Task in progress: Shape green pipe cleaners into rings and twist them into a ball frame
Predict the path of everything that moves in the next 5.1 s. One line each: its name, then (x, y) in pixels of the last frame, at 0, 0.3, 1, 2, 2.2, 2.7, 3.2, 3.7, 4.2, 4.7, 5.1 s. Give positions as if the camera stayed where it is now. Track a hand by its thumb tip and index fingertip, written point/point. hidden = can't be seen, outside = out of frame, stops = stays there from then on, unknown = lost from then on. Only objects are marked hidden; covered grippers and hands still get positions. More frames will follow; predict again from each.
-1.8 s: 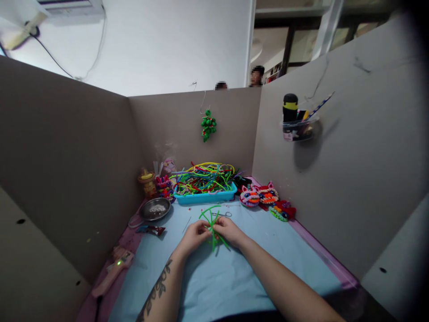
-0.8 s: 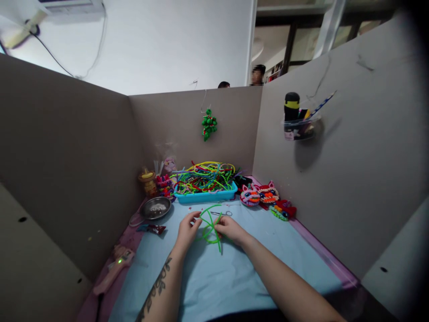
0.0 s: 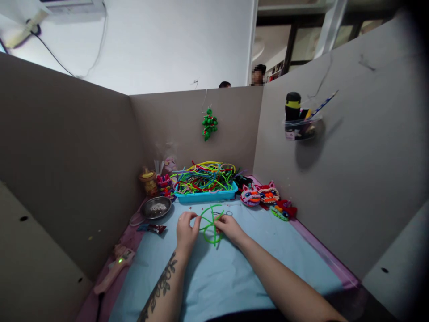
green pipe cleaner star frame: (213, 222) (212, 222) (211, 223) (209, 221) (207, 221) (205, 223) (207, 223) (210, 222) (211, 222) (209, 222) (206, 221)
left hand: (200, 218)/(199, 216) (210, 225)/(212, 225) (212, 226)/(212, 230) (207, 223)/(206, 230) (208, 222)/(204, 229) (205, 225)/(201, 230) (210, 228)/(204, 233) (210, 225)/(209, 231) (208, 225)/(210, 228) (209, 224)/(206, 231) (206, 223)/(202, 230)
right hand: (214, 222)/(214, 223) (213, 222)/(214, 224) (211, 224)/(212, 221) (214, 225)/(207, 222) (213, 228)/(205, 220) (213, 226)/(209, 217) (214, 228)/(208, 226) (214, 224)/(211, 224) (213, 221)/(213, 225) (212, 222)/(212, 226) (214, 229)/(212, 210)

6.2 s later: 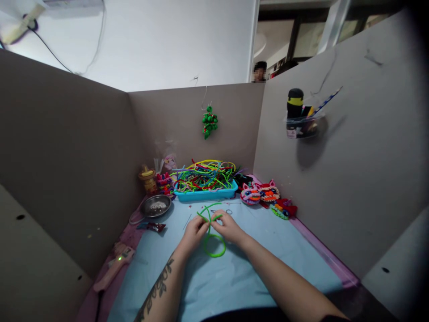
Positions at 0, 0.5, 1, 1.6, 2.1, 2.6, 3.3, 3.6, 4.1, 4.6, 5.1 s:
green pipe cleaner star frame: (210, 221) (208, 219) (210, 220) (213, 216) (208, 218) (209, 221) (210, 222) (211, 222) (210, 221) (202, 215) (201, 216)
left hand: (209, 223)/(208, 228) (207, 221)/(204, 228) (202, 215)/(202, 215) (201, 215)/(193, 205) (208, 221)/(208, 224) (210, 222)/(208, 228) (211, 223)/(209, 229) (212, 223)/(209, 229) (212, 224)/(209, 230) (204, 216)/(202, 223) (204, 216)/(201, 223)
right hand: (212, 222)/(211, 223) (210, 220)/(212, 223) (213, 222)/(212, 224) (215, 217)/(218, 220) (212, 217)/(212, 217) (212, 216)/(214, 218) (212, 219)/(216, 220) (213, 218)/(217, 219) (213, 217)/(217, 219) (216, 214)/(214, 211) (215, 219)/(218, 225)

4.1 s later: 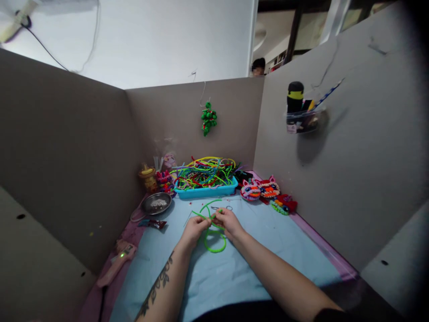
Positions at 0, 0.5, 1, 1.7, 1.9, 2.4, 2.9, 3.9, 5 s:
green pipe cleaner star frame: (210, 218) (202, 212) (201, 213) (209, 216) (209, 216) (217, 211) (216, 209) (199, 212) (205, 215)
left hand: (212, 220)/(209, 227) (204, 213)/(202, 220) (204, 213)/(202, 220) (211, 220)/(205, 221) (209, 219)/(203, 220) (210, 222)/(209, 222) (208, 221)/(206, 210) (200, 210)/(199, 213) (208, 217)/(206, 222)
right hand: (213, 214)/(217, 215) (216, 210)/(214, 208) (215, 216)/(218, 221) (210, 220)/(210, 220) (211, 220)/(212, 219) (218, 210)/(222, 215) (218, 212)/(218, 216) (206, 223)/(206, 221) (219, 209)/(217, 212)

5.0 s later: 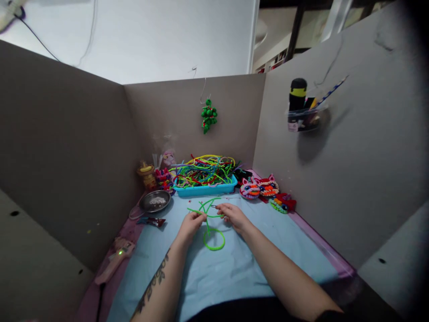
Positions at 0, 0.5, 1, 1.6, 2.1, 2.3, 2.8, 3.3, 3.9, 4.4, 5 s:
green pipe cleaner star frame: (205, 213) (211, 219) (212, 219) (214, 220) (208, 213) (211, 216) (212, 219) (212, 217) stops
left hand: (208, 215)/(206, 220) (215, 222)/(214, 225) (215, 222)/(214, 225) (216, 223)/(217, 225) (210, 215)/(208, 217) (213, 220)/(209, 220) (215, 224)/(210, 221) (216, 222)/(213, 226) (214, 224)/(210, 227) (214, 217)/(213, 219) (214, 218)/(211, 222)
right hand: (219, 207)/(217, 210) (212, 219)/(213, 219) (212, 218)/(215, 220) (213, 216)/(217, 218) (213, 212)/(213, 208) (211, 218)/(214, 220) (213, 222)/(215, 225) (212, 218)/(216, 223) (213, 216)/(216, 221) (214, 215)/(217, 219) (212, 214)/(214, 216)

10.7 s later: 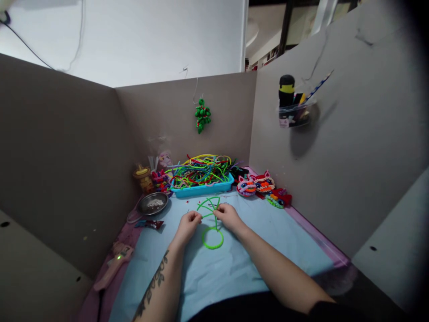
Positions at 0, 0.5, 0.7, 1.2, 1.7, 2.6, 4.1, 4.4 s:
green pipe cleaner star frame: (214, 212) (208, 208) (205, 212) (204, 212) (206, 214) (206, 213) (204, 209) (209, 209)
left hand: (203, 216)/(202, 221) (207, 215)/(207, 213) (206, 213)/(206, 217) (206, 213)/(204, 220) (208, 214)/(208, 221) (208, 214)/(208, 217) (205, 216)/(205, 213) (209, 217)/(208, 217)
right hand: (215, 212)/(218, 216) (210, 213)/(212, 209) (206, 218)/(209, 214) (208, 213)/(209, 211) (208, 213)/(211, 214) (210, 211)/(213, 214) (210, 211)/(210, 208) (209, 212)/(212, 217)

